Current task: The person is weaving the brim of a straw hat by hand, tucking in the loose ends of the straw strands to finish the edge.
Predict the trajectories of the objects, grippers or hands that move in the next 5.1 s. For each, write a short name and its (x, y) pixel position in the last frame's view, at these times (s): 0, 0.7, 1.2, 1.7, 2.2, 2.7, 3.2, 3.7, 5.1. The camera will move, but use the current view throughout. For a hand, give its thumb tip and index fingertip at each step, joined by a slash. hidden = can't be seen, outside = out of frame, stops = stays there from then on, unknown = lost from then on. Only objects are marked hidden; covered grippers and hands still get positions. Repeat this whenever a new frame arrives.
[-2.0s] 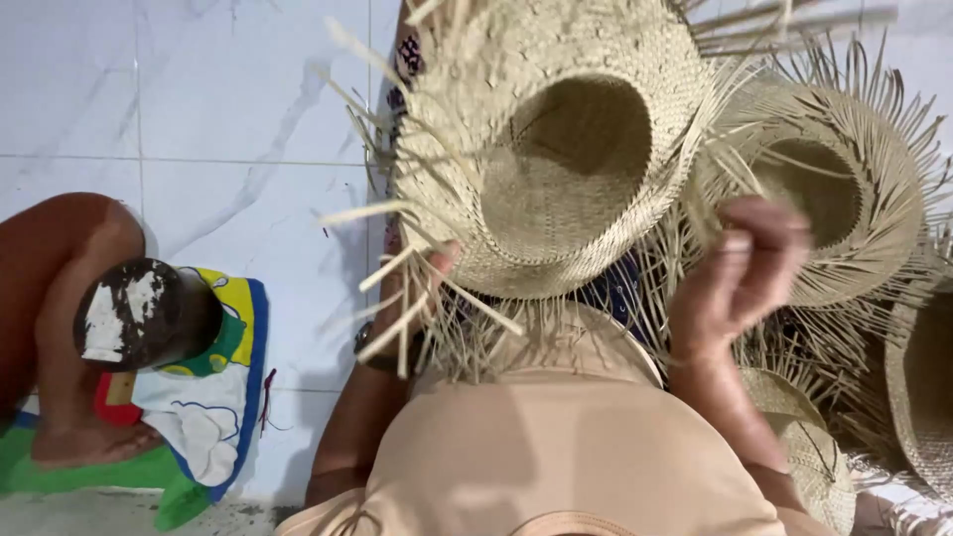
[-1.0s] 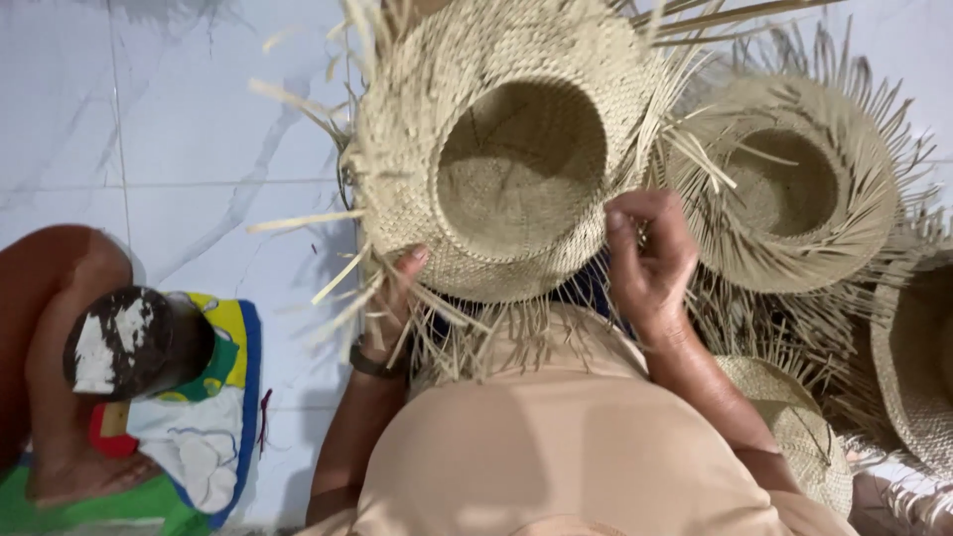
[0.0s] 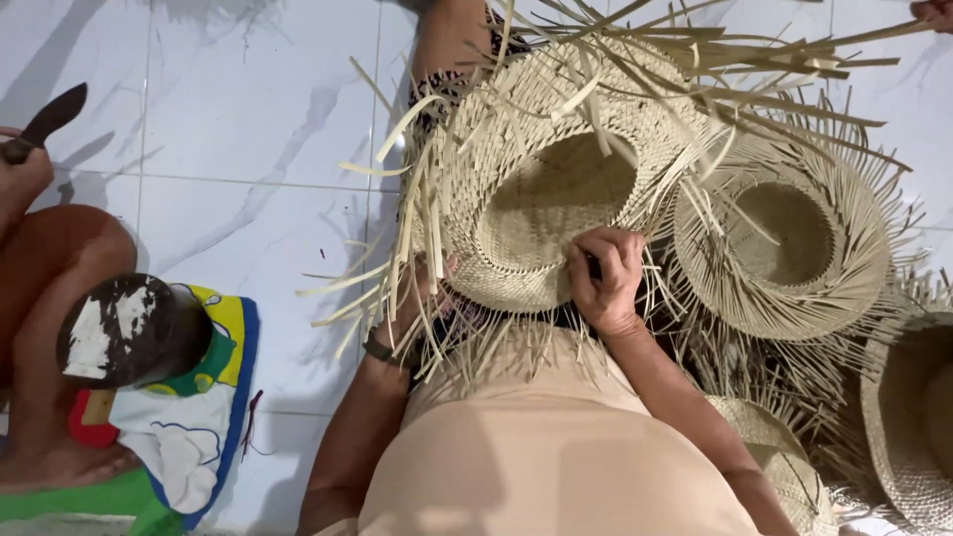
unfinished woven straw hat with long loose strands: (555, 186) (566, 180) (565, 180) (581, 178) (569, 192) (578, 186) (543, 173) (531, 199) (545, 209)
left hand: (451, 260)/(431, 276) (426, 255)/(450, 248) (430, 262)/(451, 245) (411, 311)/(425, 190) (469, 261)/(452, 199) (580, 335)/(588, 313) (448, 334)/(455, 330) (395, 264)/(403, 258) (407, 292)/(414, 297)
right hand: (572, 246)/(577, 242) (576, 238)/(582, 236) (575, 238)/(580, 236) (578, 244)/(587, 237) (584, 230)/(590, 228) (666, 226)/(634, 132) (508, 286)/(503, 264) (503, 282)/(506, 250) (519, 316)/(509, 251)

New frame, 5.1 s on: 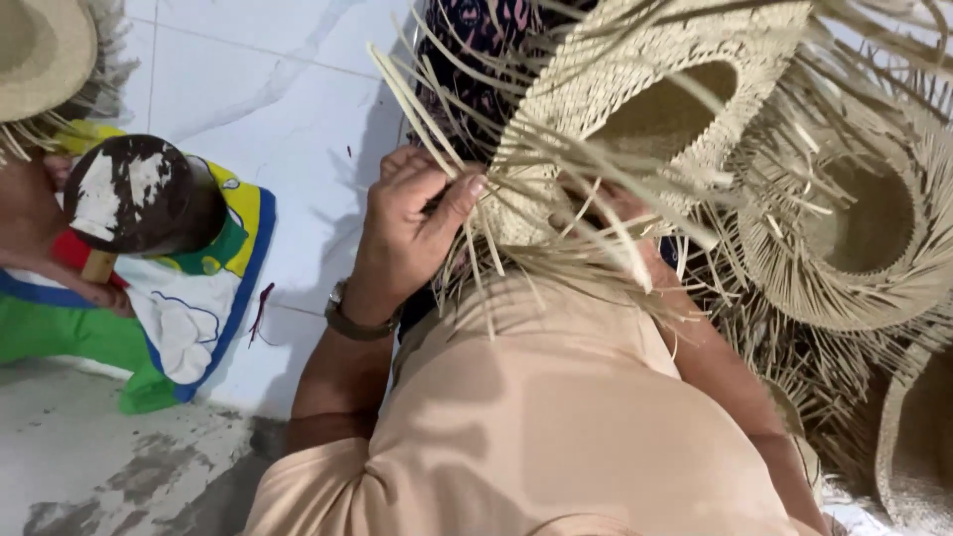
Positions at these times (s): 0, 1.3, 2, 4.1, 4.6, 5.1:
unfinished woven straw hat with long loose strands: (648, 119) (651, 119) (641, 116) (657, 122) (621, 112) (660, 97)
left hand: (479, 184)/(480, 193) (495, 184)/(481, 172) (506, 134)/(502, 107) (540, 273)/(569, 248) unknown
right hand: (572, 243)/(577, 169) (594, 178)/(586, 176) (558, 211)/(568, 178) (487, 196)/(500, 168) (518, 203)/(524, 182) (498, 217)/(502, 198)

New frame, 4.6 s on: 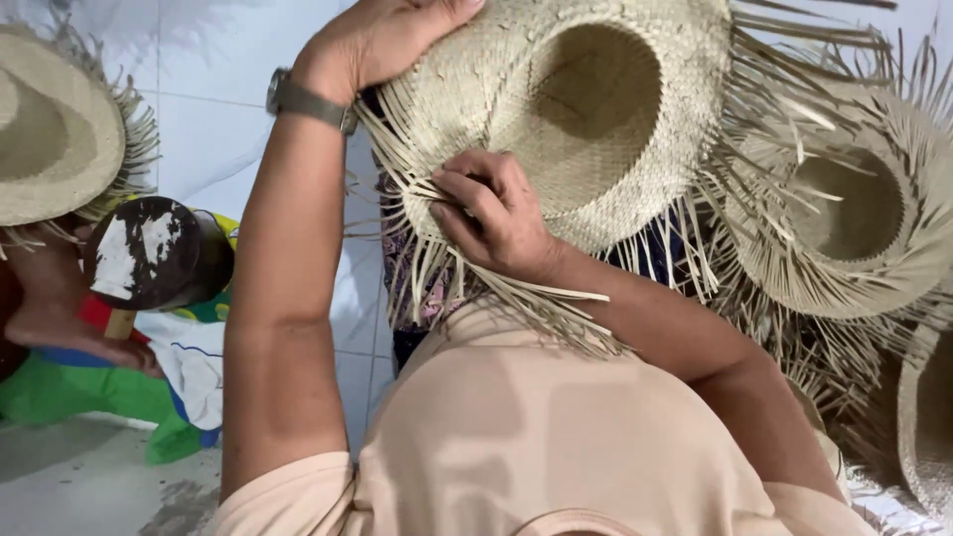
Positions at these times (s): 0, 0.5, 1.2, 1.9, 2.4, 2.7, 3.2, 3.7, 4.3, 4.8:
unfinished woven straw hat with long loose strands: (573, 116) (604, 98) (598, 97) (598, 102) (603, 105) (604, 102) (610, 102) (611, 100) (611, 103) (606, 97)
right hand: (489, 211)/(491, 189) (470, 224)/(471, 205) (466, 214)/(462, 193) (478, 216)/(471, 204) (475, 209)/(481, 211) (483, 200)/(486, 192) (480, 171)/(486, 165) (542, 130)/(543, 140) (483, 220)/(467, 201) (489, 202)/(485, 184)

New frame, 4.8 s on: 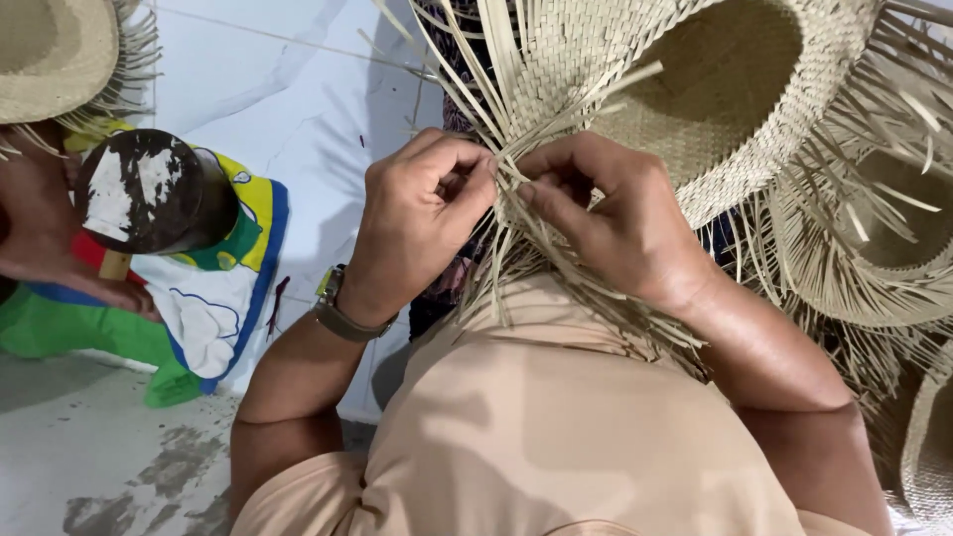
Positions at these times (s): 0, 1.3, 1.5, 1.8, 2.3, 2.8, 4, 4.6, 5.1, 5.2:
left hand: (493, 173)/(497, 162) (494, 179)/(497, 163) (491, 175)/(495, 166) (502, 169)/(497, 176) (499, 160)/(504, 163) (514, 154)/(509, 170) (495, 163)/(499, 148) (498, 154)/(493, 138) stops
right hand: (530, 199)/(528, 178) (492, 148)/(494, 147) (517, 182)/(507, 175) (535, 221)/(519, 208) (561, 140)/(528, 198) (548, 156)/(532, 182) (518, 154)/(505, 123) (530, 136)/(524, 127) (519, 157)/(510, 142) (514, 156)/(503, 135)

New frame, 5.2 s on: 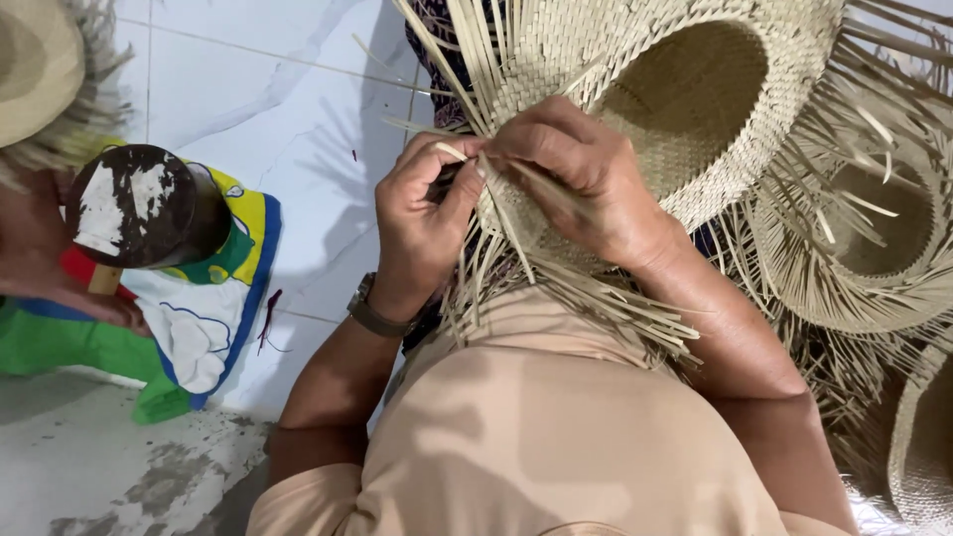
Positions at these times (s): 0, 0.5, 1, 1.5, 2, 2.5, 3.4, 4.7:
unfinished woven straw hat with long loose strands: (670, 110) (659, 109) (656, 110) (658, 114) (654, 120) (693, 108) (651, 115) (640, 116)
left hand: (488, 172)/(485, 154) (479, 169)/(450, 138) (483, 138)/(474, 175) (495, 179)/(494, 217) (496, 173)/(466, 142) (559, 218)/(565, 197) (485, 174)/(465, 137) (486, 183)/(448, 168)
right hand: (500, 170)/(488, 150) (544, 176)/(545, 176) (552, 192)/(535, 199) (501, 231)/(496, 222) (498, 234)/(491, 226) (528, 254)/(533, 241) (492, 209)/(484, 139) (501, 201)/(493, 153)

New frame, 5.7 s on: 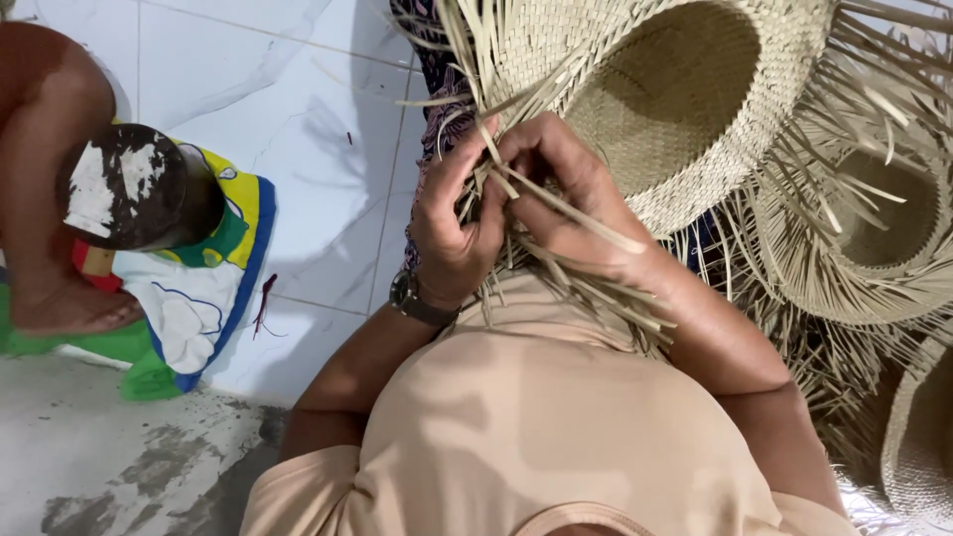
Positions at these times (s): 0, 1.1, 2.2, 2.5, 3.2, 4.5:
left hand: (495, 171)/(466, 143) (477, 169)/(471, 145) (489, 148)/(478, 145) (482, 143)/(499, 140) (481, 175)/(460, 164) (460, 166)/(478, 165)
right hand: (519, 192)/(495, 164) (490, 220)/(486, 210) (489, 206)/(485, 197) (495, 206)/(490, 200) (487, 212)/(482, 201) (489, 188)/(488, 188)

